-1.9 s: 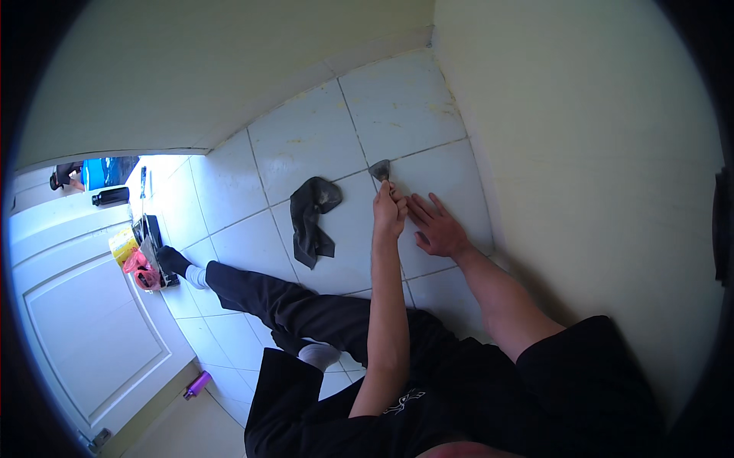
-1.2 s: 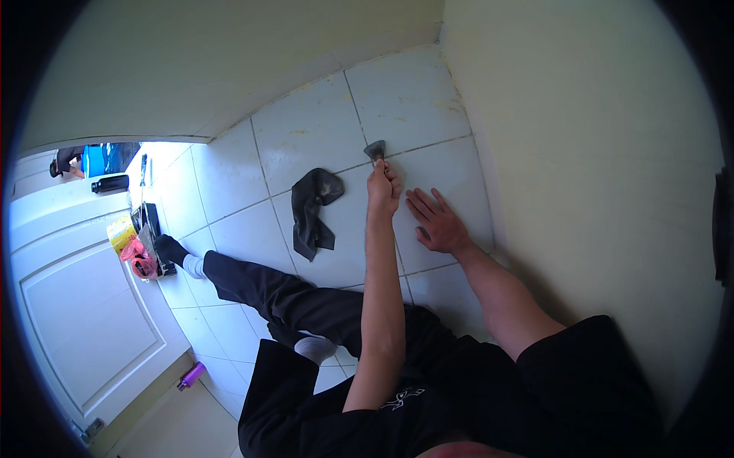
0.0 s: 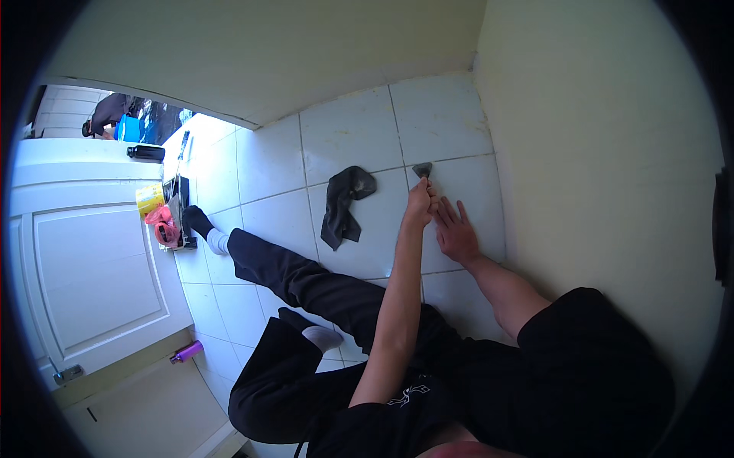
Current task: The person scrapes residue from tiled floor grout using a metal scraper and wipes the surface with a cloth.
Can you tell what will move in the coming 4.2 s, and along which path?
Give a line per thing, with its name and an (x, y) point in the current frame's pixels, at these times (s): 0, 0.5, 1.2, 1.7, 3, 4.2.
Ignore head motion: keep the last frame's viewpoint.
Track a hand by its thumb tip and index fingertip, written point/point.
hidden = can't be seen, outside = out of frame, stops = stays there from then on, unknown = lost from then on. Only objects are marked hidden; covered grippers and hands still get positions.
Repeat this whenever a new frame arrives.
metal scraper: (424, 177) (436, 179) (439, 179) (436, 175) (439, 205) (419, 202)
left hand: (424, 177)/(431, 185) (436, 179)/(443, 186) (438, 176)/(446, 184) (436, 177)/(444, 184) (433, 209)/(449, 208) (421, 207)/(430, 206)
right hand: (440, 232)/(437, 209) (432, 257)/(425, 233) stops

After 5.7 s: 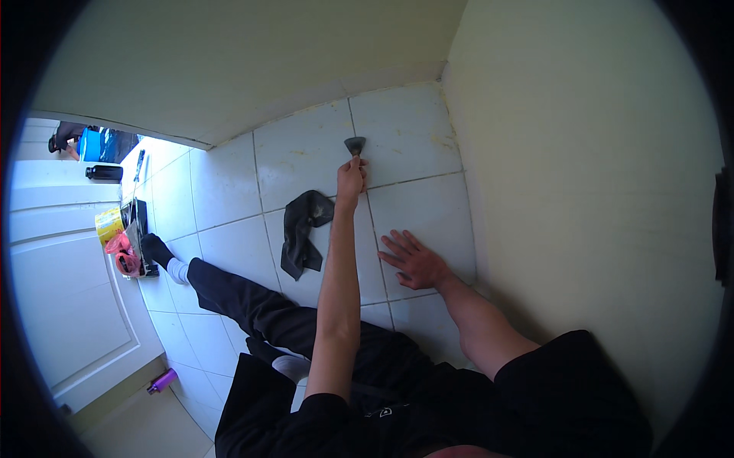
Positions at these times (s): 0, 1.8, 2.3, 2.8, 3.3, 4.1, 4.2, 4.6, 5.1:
metal scraper: (356, 155) (361, 147) (364, 144) (358, 148) (387, 168) (370, 178) (362, 165) (365, 144) (416, 139)
left hand: (355, 156)/(366, 164) (360, 152)/(357, 158) (364, 151)/(358, 158) (358, 153)/(352, 161) (382, 178)/(380, 180) (368, 178)/(364, 197) (360, 161)/(350, 184) (368, 145)/(346, 156) (420, 138)/(399, 147)

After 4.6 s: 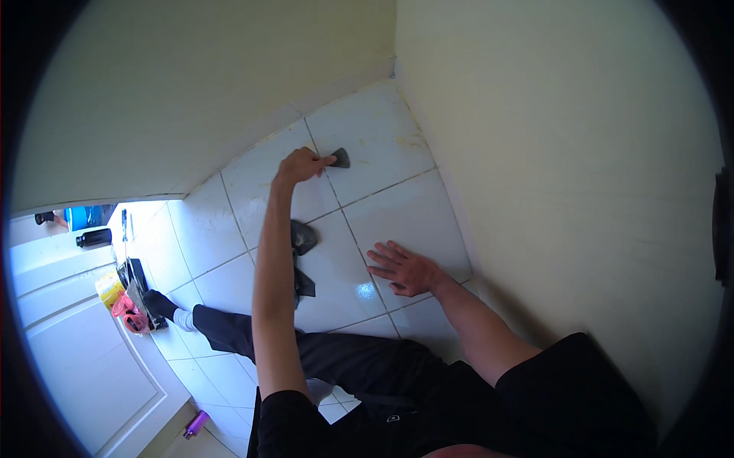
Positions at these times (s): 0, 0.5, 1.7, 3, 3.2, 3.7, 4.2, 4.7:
metal scraper: (331, 160) (383, 143) (401, 159) (397, 158) (396, 158) (401, 160) (395, 151) (393, 146)
left hand: (335, 161)/(316, 176) (386, 142)/(367, 155) (404, 159)/(409, 169) (399, 156)/(405, 168) (398, 155)/(404, 168) (404, 157)/(406, 174) (400, 157)/(399, 163) (392, 152)/(390, 155)

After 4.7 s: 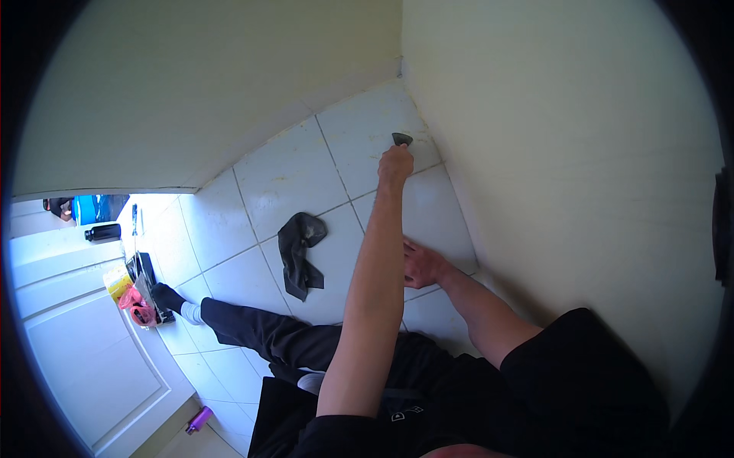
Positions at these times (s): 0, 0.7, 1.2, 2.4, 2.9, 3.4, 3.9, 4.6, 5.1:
metal scraper: (400, 144) (402, 145) (409, 154) (406, 181) (403, 173) (416, 147) (417, 152) (405, 135) (400, 134)
left hand: (399, 150)/(397, 153) (408, 148)/(401, 158) (408, 157)/(403, 167) (406, 192)/(398, 176) (387, 190)/(398, 168) (411, 163)/(412, 147) (422, 164)/(418, 159) (413, 146)/(410, 142) (407, 146)/(403, 142)

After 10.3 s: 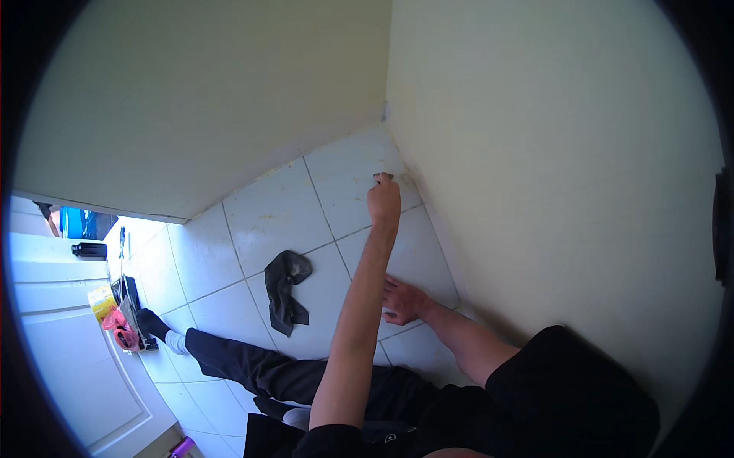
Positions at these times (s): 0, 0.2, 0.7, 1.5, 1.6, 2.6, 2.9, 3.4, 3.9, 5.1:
metal scraper: (383, 177) (384, 175) (387, 170) (376, 185) (378, 183) (368, 193) stops
left hand: (388, 188)/(385, 186) (388, 186)/(385, 185) (393, 184)/(391, 185) (378, 198)/(379, 189) (378, 198)/(379, 186) (339, 189)/(342, 181) (369, 200)/(374, 192) (408, 212)/(415, 204) (417, 217)/(424, 210) (359, 172)/(353, 173)
right hand: (386, 317)/(369, 298) (382, 313)/(369, 291) (359, 298)/(352, 276) (357, 259)/(361, 248) (357, 257)/(361, 246) (357, 256)/(369, 256) (356, 277)/(358, 277) (474, 354)/(427, 360) (475, 288)/(449, 324) (363, 252)/(373, 251)

